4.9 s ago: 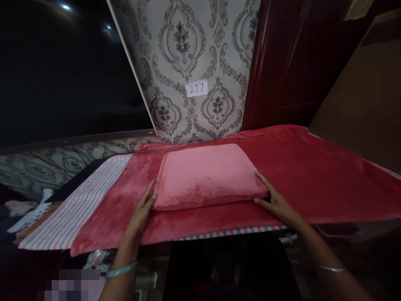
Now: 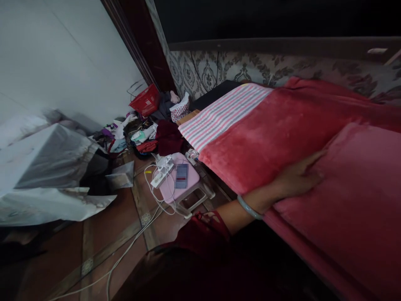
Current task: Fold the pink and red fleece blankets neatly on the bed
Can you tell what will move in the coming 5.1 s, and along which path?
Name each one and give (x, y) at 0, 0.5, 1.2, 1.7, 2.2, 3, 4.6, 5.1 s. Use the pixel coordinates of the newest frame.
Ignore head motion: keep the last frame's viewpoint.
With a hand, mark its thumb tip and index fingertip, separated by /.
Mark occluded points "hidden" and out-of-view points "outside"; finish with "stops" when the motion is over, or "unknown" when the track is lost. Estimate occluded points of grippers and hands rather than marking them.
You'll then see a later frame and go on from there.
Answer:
folded pink fleece blanket: (354, 205) (354, 205) outside outside hidden outside hidden hidden
left hand: (326, 174)/(331, 144) (324, 174)/(341, 156) (331, 163)/(328, 151) (334, 162)/(332, 151) unknown

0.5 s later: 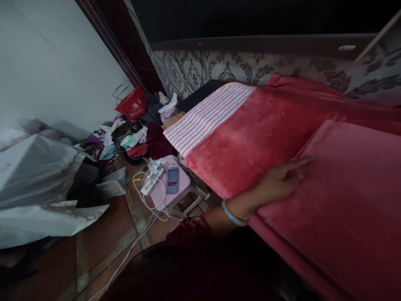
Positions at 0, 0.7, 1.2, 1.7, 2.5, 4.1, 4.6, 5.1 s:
folded pink fleece blanket: (348, 201) outside outside hidden outside hidden hidden hidden
left hand: (305, 177)/(320, 157) (310, 166)/(308, 152) (313, 166)/(311, 153) unknown

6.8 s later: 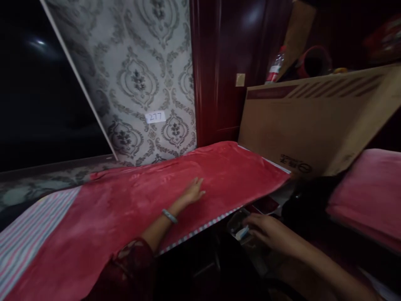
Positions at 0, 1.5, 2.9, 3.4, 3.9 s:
red fleece blanket: (166, 196) (191, 191) (186, 182) (187, 204) (170, 194)
left hand: (204, 192)/(202, 179) (38, 275)/(21, 282) outside unknown
right hand: (251, 229)/(240, 226) (206, 217)/(200, 207) (215, 200)/(206, 197) (216, 230)/(203, 232) (213, 220)/(205, 219)

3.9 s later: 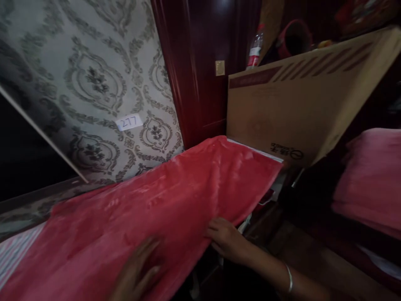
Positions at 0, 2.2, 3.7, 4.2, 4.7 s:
red fleece blanket: (157, 217) (161, 215) (187, 206) (174, 215) (165, 210)
right hand: (212, 239)/(203, 239) (280, 156)/(294, 147) unknown

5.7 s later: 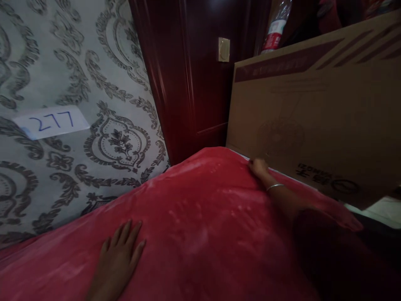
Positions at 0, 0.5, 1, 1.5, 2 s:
red fleece blanket: (169, 242) (172, 241) (175, 236) (175, 236) (174, 243)
right hand: (249, 164)/(249, 164) (248, 164)/(251, 167) (258, 153)/(258, 154) (248, 159)/(247, 157) (233, 168)/(234, 162)

